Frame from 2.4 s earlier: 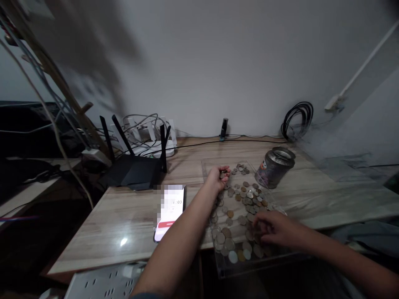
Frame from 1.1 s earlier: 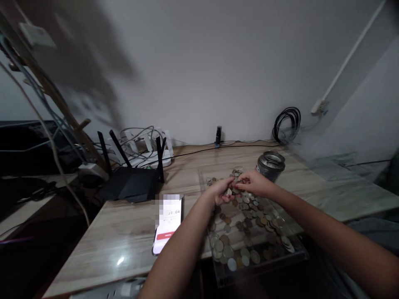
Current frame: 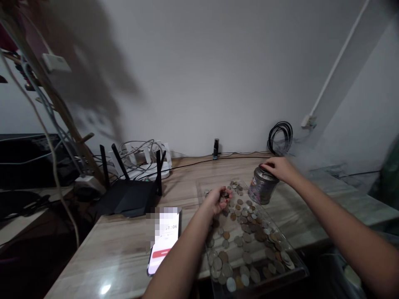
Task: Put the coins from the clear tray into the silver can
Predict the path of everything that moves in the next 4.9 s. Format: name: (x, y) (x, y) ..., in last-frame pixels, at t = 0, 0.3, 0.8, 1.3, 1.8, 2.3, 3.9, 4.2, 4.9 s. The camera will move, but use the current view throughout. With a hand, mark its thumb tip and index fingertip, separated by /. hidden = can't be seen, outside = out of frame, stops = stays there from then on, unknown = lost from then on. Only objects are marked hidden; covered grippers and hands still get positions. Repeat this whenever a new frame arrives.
handful of coins: (224, 195) (224, 196) (223, 197) (224, 194) (224, 194) (223, 194) (237, 180) (360, 165) (271, 204)
left hand: (226, 189)/(230, 192) (229, 192)/(231, 191) (229, 188)/(228, 190) (227, 190)/(228, 190) (226, 190)/(227, 189) (226, 190)/(226, 190) (244, 172)/(241, 181) (345, 155)/(348, 173) (272, 195)/(273, 206)
right hand: (263, 165)/(263, 167) (244, 192)/(242, 193) (243, 193)/(241, 194) (246, 197)/(245, 200) (243, 196)/(242, 199) (244, 197)/(242, 201) (265, 178)/(258, 171) outside/(222, 266) (280, 194)/(271, 187)

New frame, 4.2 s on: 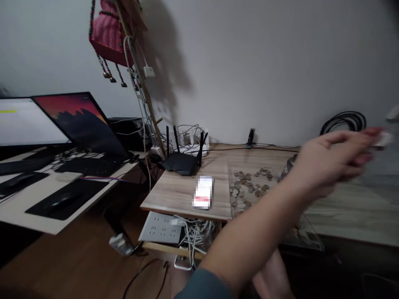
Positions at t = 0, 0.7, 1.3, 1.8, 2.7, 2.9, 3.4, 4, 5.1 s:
handful of coins: (378, 141) (296, 185) (276, 189) (269, 194) (269, 191) (269, 187) (271, 192) (270, 180) (277, 192)
left hand: (363, 132)/(366, 149) (299, 178)/(298, 187) (283, 181)/(280, 183) (277, 190)/(277, 186) (272, 186)/(274, 185) (273, 181)/(272, 182) (273, 186)/(277, 184) (272, 175)/(274, 178) (284, 190)/(285, 183)
right hand: (260, 229)/(241, 210) (308, 178)/(300, 173) (290, 168)/(283, 168) (302, 156)/(300, 156) (300, 157)/(298, 156) (282, 168)/(277, 168) unknown

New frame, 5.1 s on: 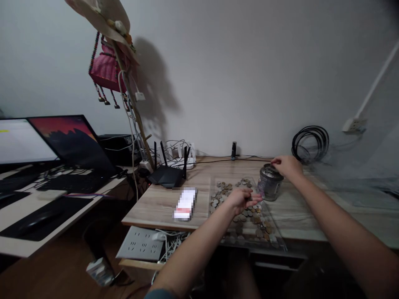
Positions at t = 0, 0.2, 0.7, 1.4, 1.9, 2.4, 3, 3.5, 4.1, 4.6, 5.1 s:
left hand: (253, 196)/(255, 190) (250, 191)/(251, 190) (251, 192)/(255, 187) (248, 188)/(251, 186) (244, 185)/(247, 186) (247, 187)/(250, 185) (244, 187)/(252, 188) (241, 182)/(252, 184) (243, 218)/(242, 214) (243, 229)/(243, 220) (239, 242)/(242, 238)
right hand: (272, 165)/(271, 164) (270, 166)/(269, 166) (264, 170)/(260, 170) (270, 167)/(269, 167) (247, 197)/(244, 196) (249, 197)/(247, 198) (267, 166)/(269, 167) (255, 186)/(249, 186) (257, 173)/(254, 173) (214, 191)/(214, 185) (235, 221)/(226, 216)

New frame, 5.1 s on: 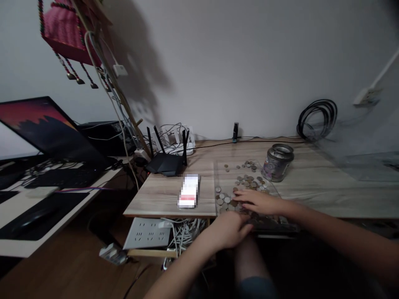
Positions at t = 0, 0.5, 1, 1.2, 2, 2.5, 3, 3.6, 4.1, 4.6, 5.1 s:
handful of mixed coins: hidden hidden (263, 208) (265, 210) (247, 198) (236, 199) (238, 200) (232, 197) (232, 199) (225, 195) (223, 195)
left hand: (252, 228)/(254, 223) (248, 206)/(242, 201) (261, 217)/(263, 213) (263, 222)/(267, 218) (253, 190)/(257, 193) (236, 188)/(236, 192) (236, 189)/(240, 188) (230, 189)/(232, 191) (230, 190)/(233, 189) (224, 187)/(224, 187) (222, 188)/(223, 184)
right hand: (244, 206)/(234, 201) (281, 210)/(268, 201) (284, 221)/(277, 218) (284, 220)/(280, 221) (256, 190)/(252, 189) (263, 210)/(261, 206) (248, 193)/(249, 193) (247, 188)/(246, 186) (246, 192)/(244, 189) (240, 191)/(239, 188) (244, 199)/(242, 196)

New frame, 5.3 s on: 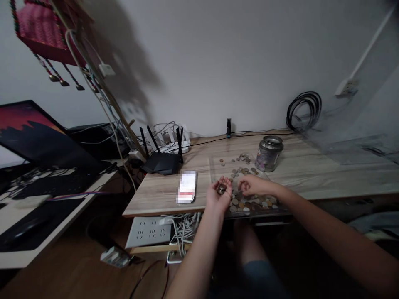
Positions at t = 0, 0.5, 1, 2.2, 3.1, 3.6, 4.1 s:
handful of mixed coins: (221, 189) (231, 193) (242, 187) (236, 157) stops
left hand: (220, 182)/(221, 177) (230, 186)/(232, 181) (244, 182)/(246, 178) (238, 152)/(245, 152) (244, 157)/(248, 154) (242, 153)/(246, 150) (241, 155)/(245, 151)
right hand: (245, 196)/(239, 193) (261, 207)/(258, 206) (259, 156)/(256, 157) (275, 138)/(275, 138) unknown

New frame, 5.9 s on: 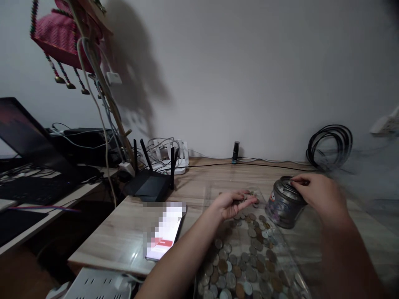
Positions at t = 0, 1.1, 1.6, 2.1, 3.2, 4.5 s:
left hand: (244, 199)/(250, 192) (239, 188)/(252, 192) (235, 185)/(249, 190) (236, 184)/(251, 191) (228, 179)/(245, 183) (231, 182)/(242, 185)

